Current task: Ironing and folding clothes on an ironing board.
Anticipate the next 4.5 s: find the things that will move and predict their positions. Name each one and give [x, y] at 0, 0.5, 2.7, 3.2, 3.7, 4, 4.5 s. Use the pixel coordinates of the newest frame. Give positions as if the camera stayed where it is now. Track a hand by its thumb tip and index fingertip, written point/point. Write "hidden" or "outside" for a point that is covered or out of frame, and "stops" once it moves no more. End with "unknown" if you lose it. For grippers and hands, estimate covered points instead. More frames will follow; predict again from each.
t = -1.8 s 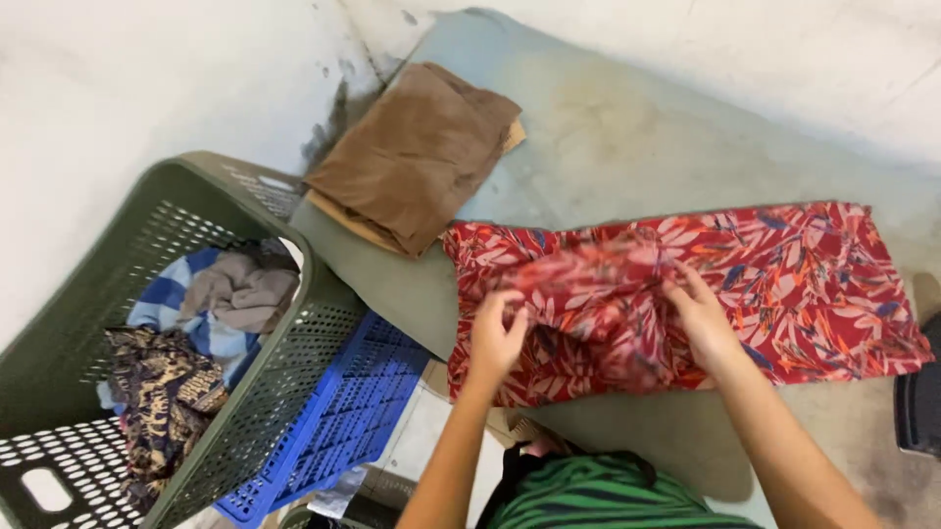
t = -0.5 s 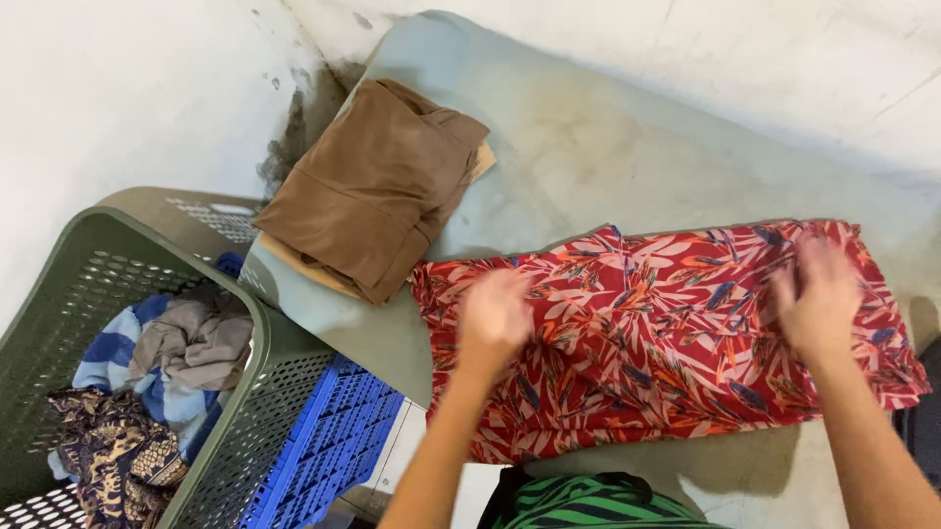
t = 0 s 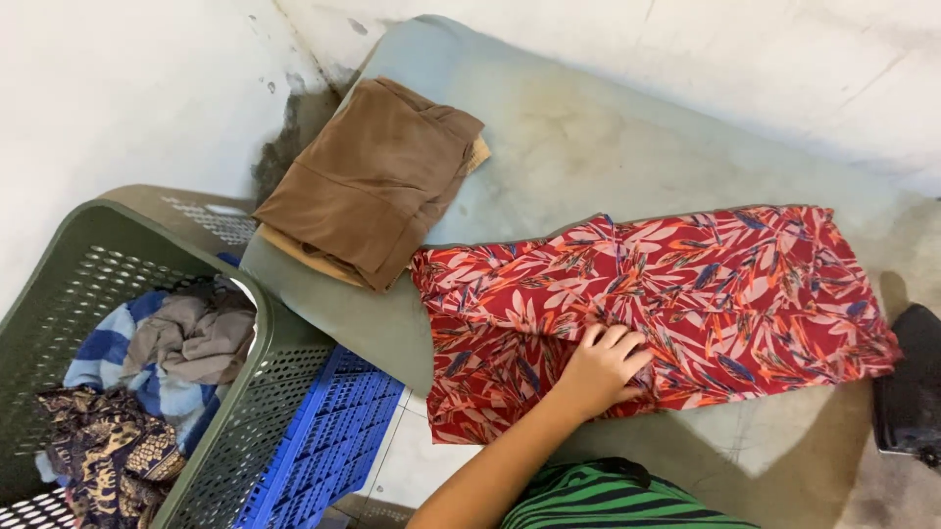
red leaf-print garment: [647, 316] [611, 315] [623, 305] [611, 308] [621, 305] [618, 305] [540, 331]
black iron with wooden handle: [915, 385] [857, 366] hidden outside stops
left hand: [639, 393]/[647, 355] [612, 401]/[610, 377] [459, 280]/[432, 247] [458, 275]/[435, 242] [450, 273]/[430, 244] [450, 272]/[430, 245] [437, 283]/[470, 248]

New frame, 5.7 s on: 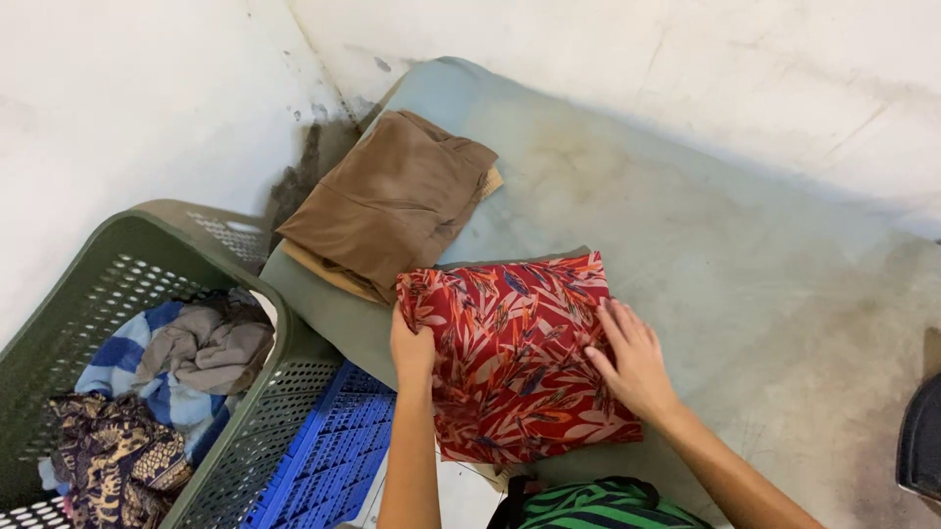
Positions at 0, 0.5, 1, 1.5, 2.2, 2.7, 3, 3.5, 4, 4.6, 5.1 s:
red leaf-print garment: [522, 357] [529, 364] [604, 310] [684, 192] [632, 329] [645, 325] [635, 324] stops
black iron with wooden handle: [923, 441] [923, 441] [923, 441] [923, 441] [923, 441] [923, 441] [834, 413] [757, 389] [569, 355] [580, 350] [703, 288]
left hand: [428, 328]/[409, 300] [569, 296]/[562, 253] [568, 207]/[566, 178] [546, 255]/[558, 230] [566, 382]/[565, 347] [538, 253]/[537, 228] [551, 233]/[550, 222] [551, 236]/[547, 220] [463, 326]/[467, 329] [506, 403]/[502, 404] [497, 404]/[491, 404]
right hand: [589, 351]/[603, 304] [627, 402]/[639, 391] [720, 263]/[714, 264] [826, 259]/[810, 241] [650, 376]/[659, 336] unknown

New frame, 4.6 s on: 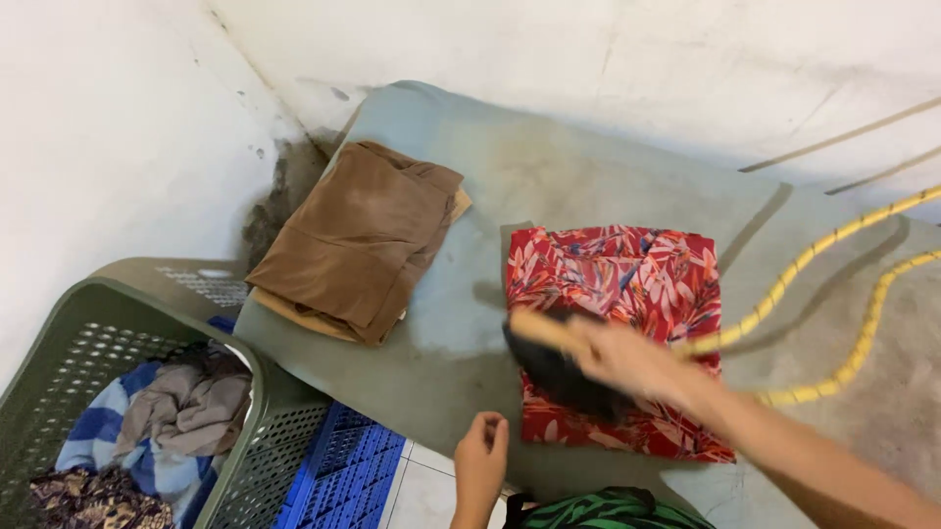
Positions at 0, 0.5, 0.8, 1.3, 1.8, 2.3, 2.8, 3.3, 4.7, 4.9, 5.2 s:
red leaf-print garment: [620, 320] [620, 320] [620, 320] [613, 331] [597, 341] [599, 341] [561, 307] [324, 245] [383, 264] [381, 261] [347, 252]
black iron with wooden handle: [570, 360] [680, 279] [762, 284] [796, 324] stops
left hand: [505, 423]/[502, 425] [497, 427]/[491, 427] [506, 429]/[501, 427] [520, 295]/[517, 257] [509, 257]/[507, 225] [517, 257]/[511, 241] [439, 316]/[436, 308] [205, 177]/[227, 145] [338, 300]/[331, 305] [335, 279]/[338, 280] [290, 264]/[297, 259]
right hand: [579, 355]/[578, 342] [695, 270]/[704, 255] [773, 280]/[783, 264] [691, 279]/[689, 241] [660, 270]/[663, 239] [661, 259]/[658, 238] [671, 254]/[649, 234] [502, 184]/[483, 160] [446, 329]/[463, 323] [450, 324]/[449, 327] [420, 319]/[416, 322]

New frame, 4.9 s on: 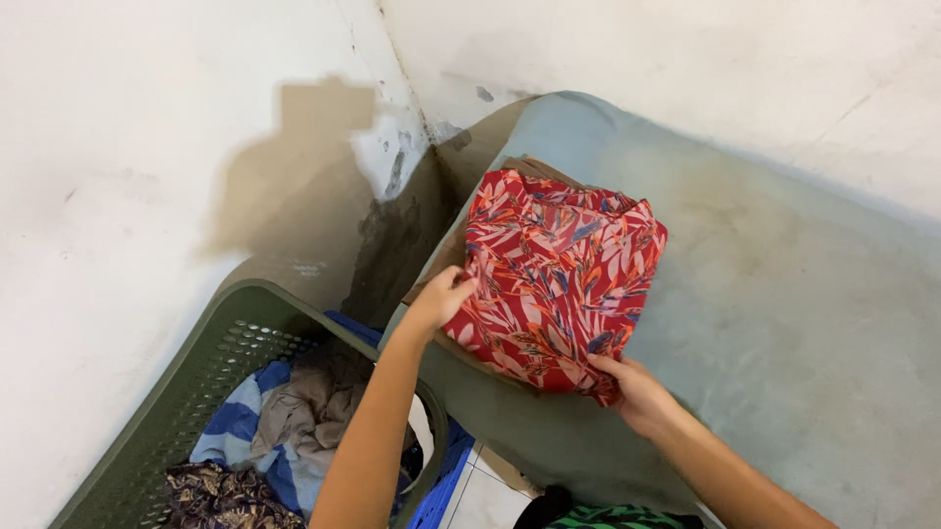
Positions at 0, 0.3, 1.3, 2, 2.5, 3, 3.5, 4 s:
red leaf-print garment: [556, 282] [534, 269] [557, 275] stops
left hand: [472, 280]/[468, 280] [432, 258]/[433, 250] outside outside outside outside outside outside
right hand: [593, 355]/[582, 354] [573, 348]/[558, 346] outside/[670, 526] outside outside outside outside outside

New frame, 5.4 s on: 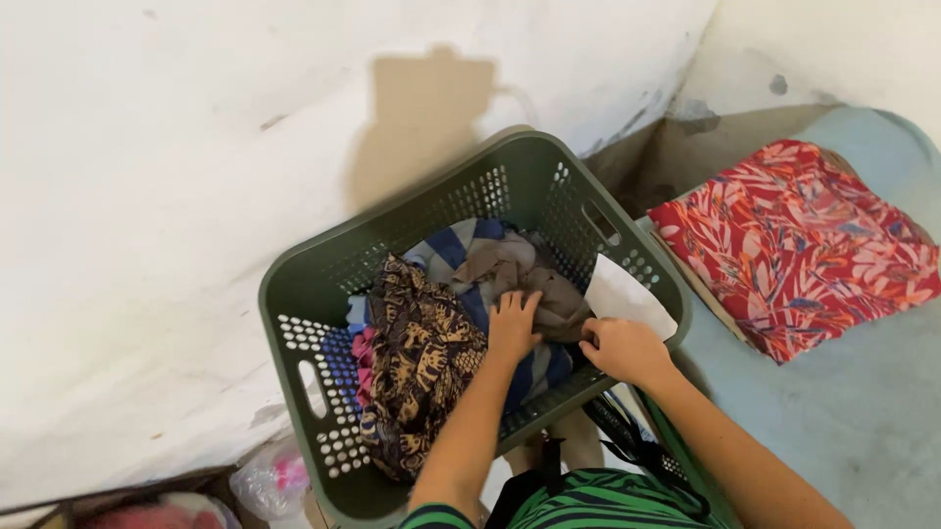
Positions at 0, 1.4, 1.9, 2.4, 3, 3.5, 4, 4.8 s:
gray garment: [526, 285] [735, 448] outside [902, 415] outside outside outside outside
left hand: [539, 335]/[540, 292] [670, 505]/[683, 489] [721, 397]/[723, 399] [690, 423]/[685, 416] outside outside outside/[785, 494] [871, 528]/[901, 513]
right hand: [583, 346]/[588, 339] [894, 473]/[890, 397] outside outside outside outside outside/[838, 509] outside/[866, 492]

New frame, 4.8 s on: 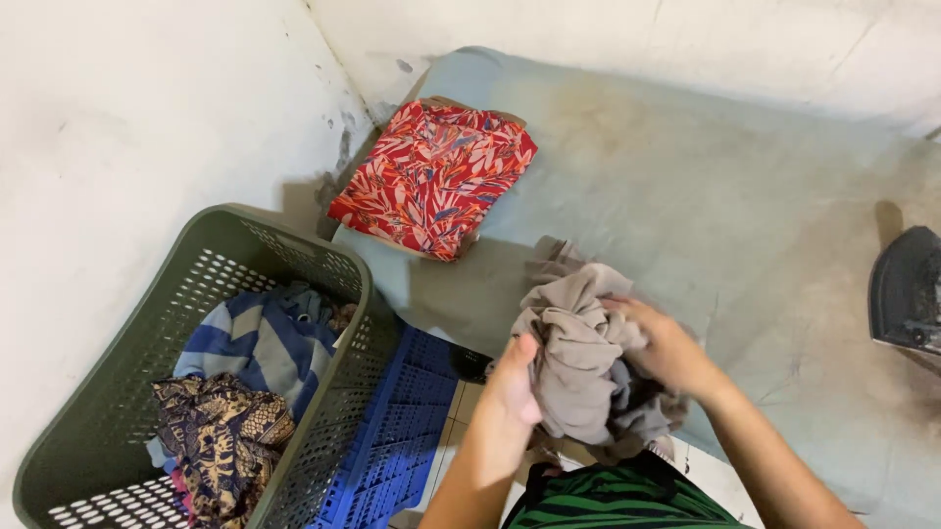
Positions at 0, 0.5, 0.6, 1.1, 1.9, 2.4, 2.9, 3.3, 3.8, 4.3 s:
gray garment: [588, 353] [663, 326] [668, 297] [608, 273] [621, 300] [619, 312] [617, 316] [634, 301] [658, 296] [659, 282]
left hand: [524, 338]/[569, 307] [519, 311]/[511, 285] [538, 254]/[523, 222] [650, 304]/[634, 290] [585, 264]/[592, 247] [583, 365]/[572, 366] [572, 364]/[557, 365] [452, 314]/[456, 304] [602, 329]/[598, 325] [555, 320]/[551, 332]
right hand: [625, 347]/[616, 300] [798, 291]/[763, 266] [781, 248]/[751, 226] [698, 320]/[689, 301] [746, 280]/[725, 274] [741, 263]/[726, 261] [736, 244]/[735, 247] [907, 174]/[914, 173] [663, 259]/[652, 248] [665, 260]/[656, 260]

